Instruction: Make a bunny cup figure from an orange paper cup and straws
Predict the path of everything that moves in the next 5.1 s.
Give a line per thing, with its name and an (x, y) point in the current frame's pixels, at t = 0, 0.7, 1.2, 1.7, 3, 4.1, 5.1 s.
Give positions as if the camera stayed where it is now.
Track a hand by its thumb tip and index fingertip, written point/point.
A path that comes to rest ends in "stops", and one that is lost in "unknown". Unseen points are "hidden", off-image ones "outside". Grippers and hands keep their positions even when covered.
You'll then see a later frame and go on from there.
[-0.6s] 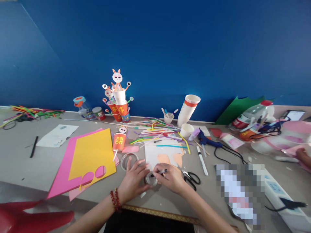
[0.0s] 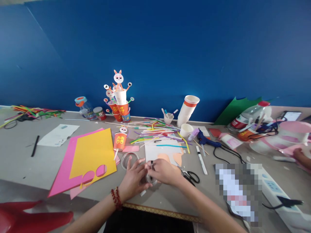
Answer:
black and white pen: (152, 166) (163, 169) (162, 176) (165, 166) (162, 167) (166, 166) (153, 172)
small clear tape roll: (151, 179) (152, 178) (151, 178) (152, 178) (150, 170) (150, 171) (148, 173)
left hand: (151, 184)/(152, 170) (150, 183)/(151, 172) (149, 183)/(152, 172) (149, 184)/(152, 171) (151, 176)/(152, 163) (149, 177)/(151, 166) (149, 178)/(151, 164)
right hand: (151, 170)/(151, 175) (159, 168)/(159, 172) (155, 175)/(156, 179) (161, 165)/(158, 166) (160, 169)/(155, 163) (160, 165)/(156, 167) (150, 172)/(150, 174)

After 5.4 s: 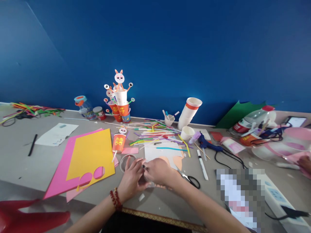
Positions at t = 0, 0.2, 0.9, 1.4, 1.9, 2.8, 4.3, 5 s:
black and white pen: (145, 168) (145, 163) (158, 165) (186, 171) (200, 173) (196, 164) stops
small clear tape roll: (147, 177) (148, 177) (149, 175) (141, 161) (167, 155) (189, 156) stops
black-handled scissors: (189, 179) (189, 179) (189, 179) (189, 179) (189, 179) (192, 182) (174, 186) (166, 180)
left hand: (148, 182)/(149, 168) (148, 182)/(149, 167) (148, 181)/(150, 168) (140, 166)/(139, 156) (167, 160)/(168, 149) (163, 153)/(166, 153) (146, 190)/(150, 173) (144, 177)/(147, 177)
right hand: (147, 172)/(146, 173) (146, 166)/(146, 171) (154, 164)/(154, 170) (184, 171)/(178, 162) (204, 174)/(199, 166) (196, 187)/(193, 184) (172, 186)/(178, 193) (164, 178)/(168, 184)

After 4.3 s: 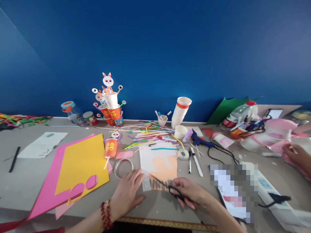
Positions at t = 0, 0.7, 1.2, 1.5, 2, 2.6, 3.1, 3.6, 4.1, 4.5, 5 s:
black-handled scissors: (169, 188) (161, 182) (160, 180) (160, 180) (165, 181) (162, 155) (163, 158) (162, 157) (160, 160) (153, 163) (151, 165)
small white paper piece: (146, 183) (145, 180) (144, 179) (143, 179) (133, 167) (151, 162) (153, 164) (150, 160) (151, 165) (144, 157) (143, 156)
left hand: (143, 194)/(145, 176) (139, 181)/(143, 181) (138, 180)/(141, 183) (137, 180)/(141, 183) (129, 168)/(132, 167) (147, 161)/(153, 159) (154, 167)/(152, 167) (152, 161)/(151, 160) (152, 166)/(148, 167) (143, 152)/(143, 155) (144, 154)/(143, 156)
right hand: (169, 187)/(174, 193) (159, 179)/(165, 185) (158, 180)/(165, 185) (159, 179)/(165, 183) (165, 182)/(168, 188) (155, 160)/(161, 156) (156, 163)/(162, 159) (154, 163)/(160, 160) (154, 166)/(159, 161) (152, 167)/(157, 168) (151, 170)/(158, 171)

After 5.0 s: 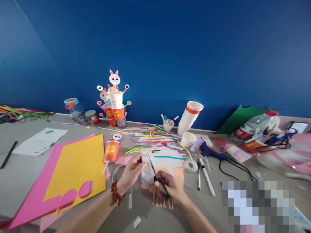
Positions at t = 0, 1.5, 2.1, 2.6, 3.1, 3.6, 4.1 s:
black-handled scissors: (156, 177) (158, 178) (160, 177) (164, 175) (164, 176) stops
small white paper piece: (146, 165) (145, 163) (146, 162) (151, 160) (149, 160) (149, 160) (151, 164)
left hand: (147, 162)/(146, 164) (146, 161)/(145, 164) (148, 161)/(147, 163) (152, 158)/(152, 160) (152, 157)/(152, 162) (152, 157)/(150, 161) (154, 162)/(152, 165)
right hand: (155, 183)/(162, 184) (155, 181)/(163, 185) (158, 181)/(164, 186) (163, 179)/(169, 183) (162, 181)/(170, 184) (162, 182)/(170, 184) (164, 183)/(168, 186)

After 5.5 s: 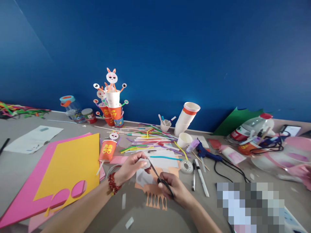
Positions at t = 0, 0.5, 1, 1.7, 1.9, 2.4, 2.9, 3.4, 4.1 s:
small white paper piece: (145, 164) (143, 162) (143, 159) (146, 158) stops

